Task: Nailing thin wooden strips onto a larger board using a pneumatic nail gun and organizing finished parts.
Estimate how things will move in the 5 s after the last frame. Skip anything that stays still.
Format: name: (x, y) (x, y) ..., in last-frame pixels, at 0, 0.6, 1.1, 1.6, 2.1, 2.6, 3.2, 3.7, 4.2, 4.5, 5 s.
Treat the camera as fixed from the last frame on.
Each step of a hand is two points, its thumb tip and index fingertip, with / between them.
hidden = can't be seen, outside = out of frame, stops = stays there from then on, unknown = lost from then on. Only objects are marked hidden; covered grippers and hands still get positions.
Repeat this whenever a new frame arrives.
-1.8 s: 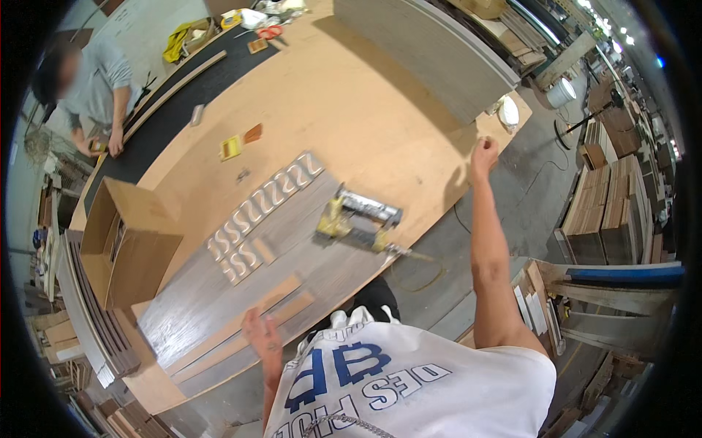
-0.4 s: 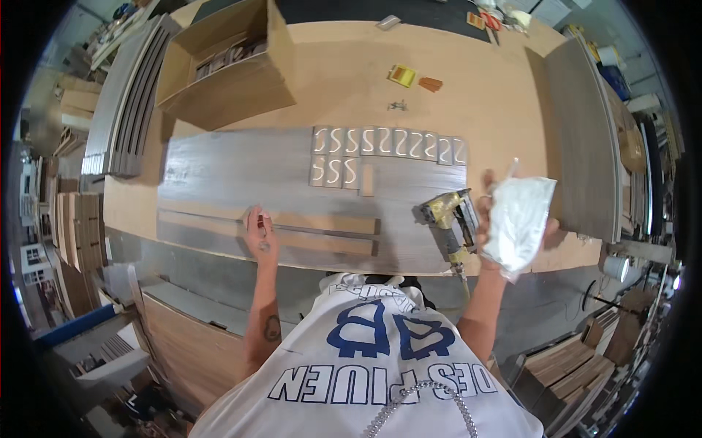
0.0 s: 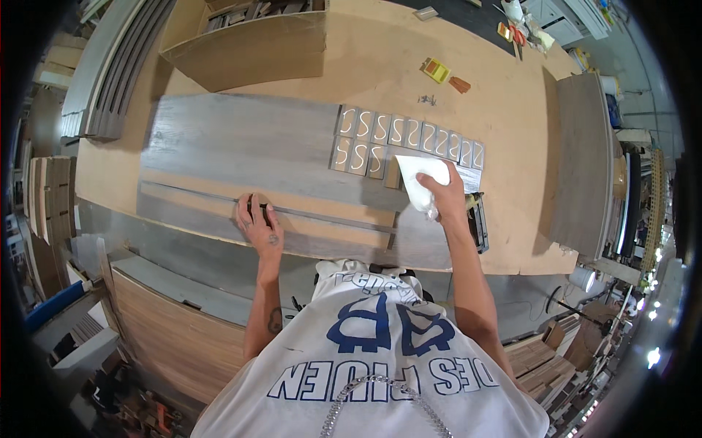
white plastic glue bag: (422, 180) (413, 176) (415, 177) (412, 179) (418, 181) (410, 195) (417, 195) (492, 218) (549, 279) (564, 251) (563, 252)
right hand: (422, 175)/(430, 162) (411, 173)/(429, 159) (414, 174)/(429, 160) (412, 175)/(424, 163) (419, 178)/(431, 166) (411, 194)/(421, 180) (416, 193)/(429, 177) (481, 211)/(482, 199) (541, 279)/(541, 270) (548, 249)/(555, 255) (419, 208)/(424, 189)

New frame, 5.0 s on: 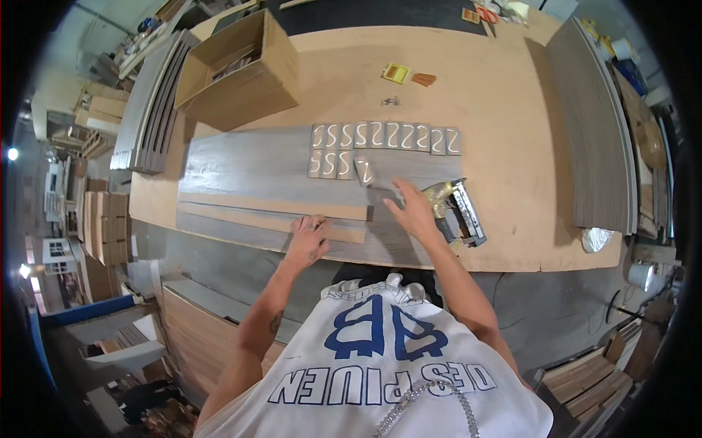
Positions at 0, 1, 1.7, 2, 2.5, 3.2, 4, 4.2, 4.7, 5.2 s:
yellow pneumatic nail gun: (453, 210) (453, 210) (453, 210) (453, 210) (453, 210) (453, 210) (453, 210) (453, 210) (453, 210) (398, 269)
small glued wooden block: (365, 171) (378, 245) (372, 241) (373, 241) (373, 242) (370, 239) (372, 242) (373, 242) (364, 242) (364, 247)
left hand: (324, 243)/(328, 221) (337, 245)/(341, 223) (340, 246)/(343, 226) (341, 245)/(345, 226) (339, 245)/(341, 224) (355, 249)/(358, 226) (351, 249)/(358, 227) (350, 249)/(358, 229) stops
right hand: (387, 201)/(392, 183) (378, 255)/(383, 237) (371, 250)/(372, 230) (371, 252)/(371, 230) (372, 251)/(373, 231) (375, 251)/(375, 232) (363, 255)/(385, 234) (365, 255)/(389, 235) (425, 227)/(452, 215) (392, 269)/(400, 270)

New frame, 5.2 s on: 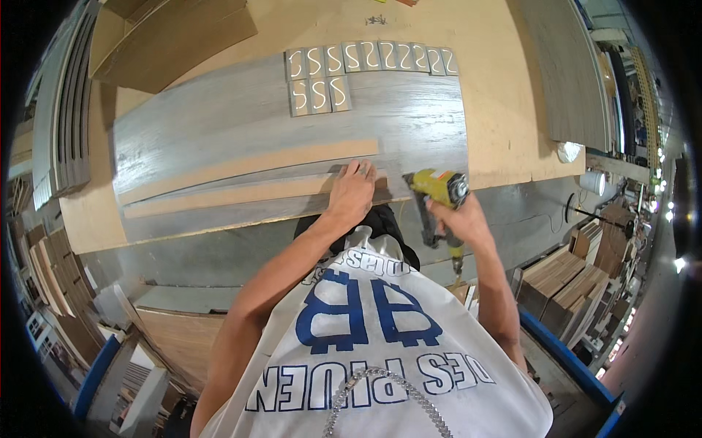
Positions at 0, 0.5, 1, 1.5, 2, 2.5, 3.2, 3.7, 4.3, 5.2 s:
yellow pneumatic nail gun: (438, 201) (415, 207) (414, 196) (418, 197) (431, 211) (390, 206) (453, 221) (533, 191) (517, 190) (509, 152)
long thin wooden strip: (251, 191) (251, 193) (250, 193) (249, 193) (254, 191) (249, 192) (258, 190) (276, 188) stops
left hand: (365, 193)/(369, 168) (365, 193)/(371, 166) (369, 192)/(372, 168) (365, 194)/(368, 169) (349, 193)/(348, 166) (349, 193)/(351, 166) (379, 189)/(383, 159) (478, 217)/(468, 171) (400, 20)/(394, 16) outside
right hand: (430, 203)/(433, 202) (407, 213)/(413, 213) (406, 200)/(411, 204) (410, 201)/(417, 205) (421, 213)/(424, 217) (383, 211)/(393, 214) (447, 221)/(445, 217) (558, 198)/(542, 176) (542, 198)/(527, 188) (537, 164)/(518, 152)

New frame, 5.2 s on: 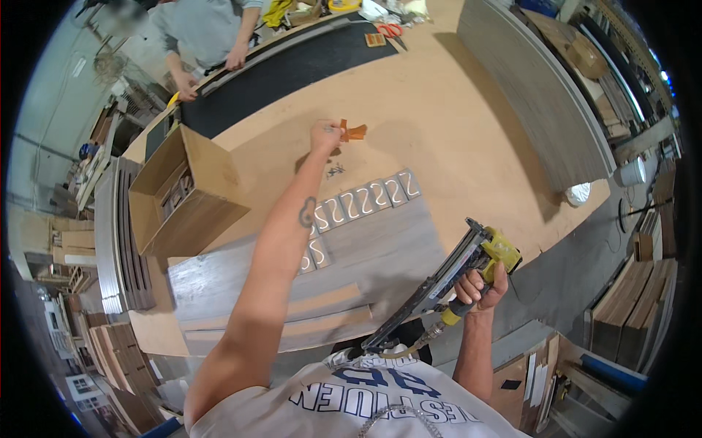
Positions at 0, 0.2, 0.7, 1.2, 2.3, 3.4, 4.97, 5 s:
yellow pneumatic nail gun: (466, 268) (456, 285) (441, 329) (412, 362) (391, 376) (461, 306) (436, 285) (436, 285)
orange strip of nails: (344, 130) (343, 133) (305, 353) (338, 358) hidden hidden hidden hidden
left hand: (342, 130)/(343, 127) (343, 132)/(346, 131) (271, 356)/(326, 305) (334, 366)/(335, 358) (359, 364)/(382, 309) (279, 304)/(284, 296) (352, 323)/(351, 300) (352, 323)/(351, 300)
right hand: (507, 262)/(477, 264) (492, 280)/(464, 266) (487, 332)/(437, 318) (462, 373)/(410, 347) (429, 366)/(396, 356) (447, 291)/(454, 293) (374, 317)/(383, 300) (372, 317)/(382, 300)

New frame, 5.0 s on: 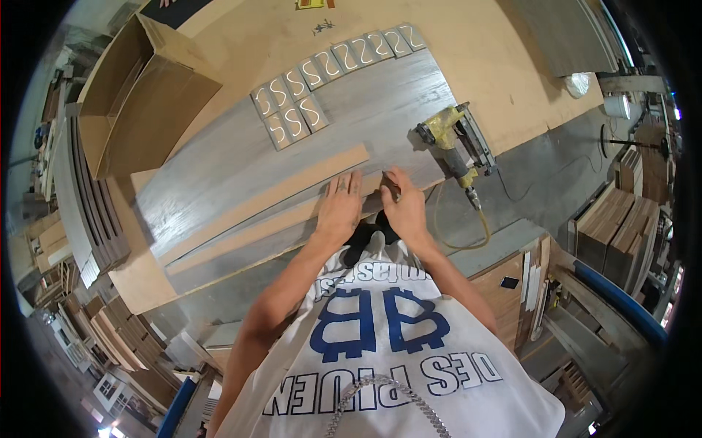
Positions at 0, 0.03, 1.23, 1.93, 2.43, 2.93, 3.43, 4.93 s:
yellow pneumatic nail gun: (455, 145) (455, 145) (455, 145) (457, 135) (418, 204) (413, 203) (413, 191) (389, 213)
left hand: (359, 201)/(356, 172) (359, 202)/(356, 172) (367, 203)/(367, 166) (379, 194)/(367, 160) (379, 196)/(370, 161) (375, 198)/(371, 161) (378, 197)/(373, 160) (359, 206)/(354, 181)
right hand: (387, 188)/(394, 167) (385, 189)/(393, 168) (380, 188)/(392, 171) (445, 146)/(469, 122) (414, 213)/(422, 209) (408, 210)/(420, 209) (406, 194)/(416, 194) (382, 221)/(395, 217)

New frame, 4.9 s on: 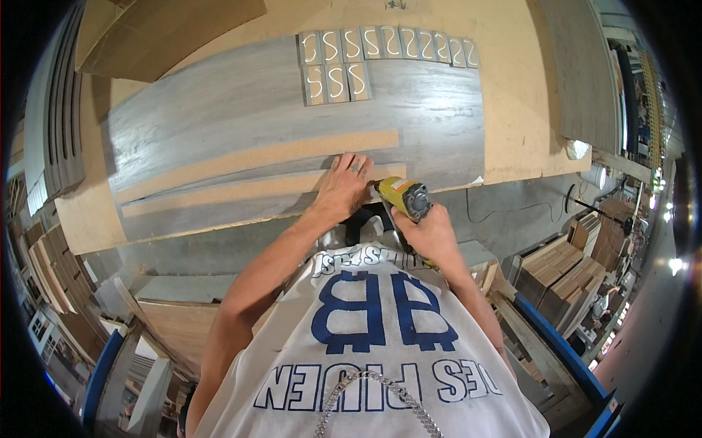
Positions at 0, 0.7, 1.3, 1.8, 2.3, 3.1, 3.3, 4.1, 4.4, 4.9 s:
yellow pneumatic nail gun: (403, 206) (404, 193) (475, 137) (475, 147) stops
small glued wooden block: (471, 53) (471, 53) (471, 53) (469, 54) (470, 49) (403, 134) (401, 132) (405, 131) (400, 130) (405, 133)
left hand: (366, 189)/(368, 163) (369, 190)/(370, 163) (365, 163)/(366, 137) (377, 157)/(377, 131) (376, 158)/(376, 131) (364, 156)/(364, 126) (367, 149)/(365, 124) (371, 149)/(370, 123) (370, 150)/(370, 123) (356, 151)/(353, 124)
right hand: (397, 213)/(404, 212) (396, 201)/(405, 199) (470, 145)/(479, 137) (464, 73)/(474, 67) (463, 68)/(473, 67) (404, 149)/(402, 125) (399, 149)/(395, 123) stops

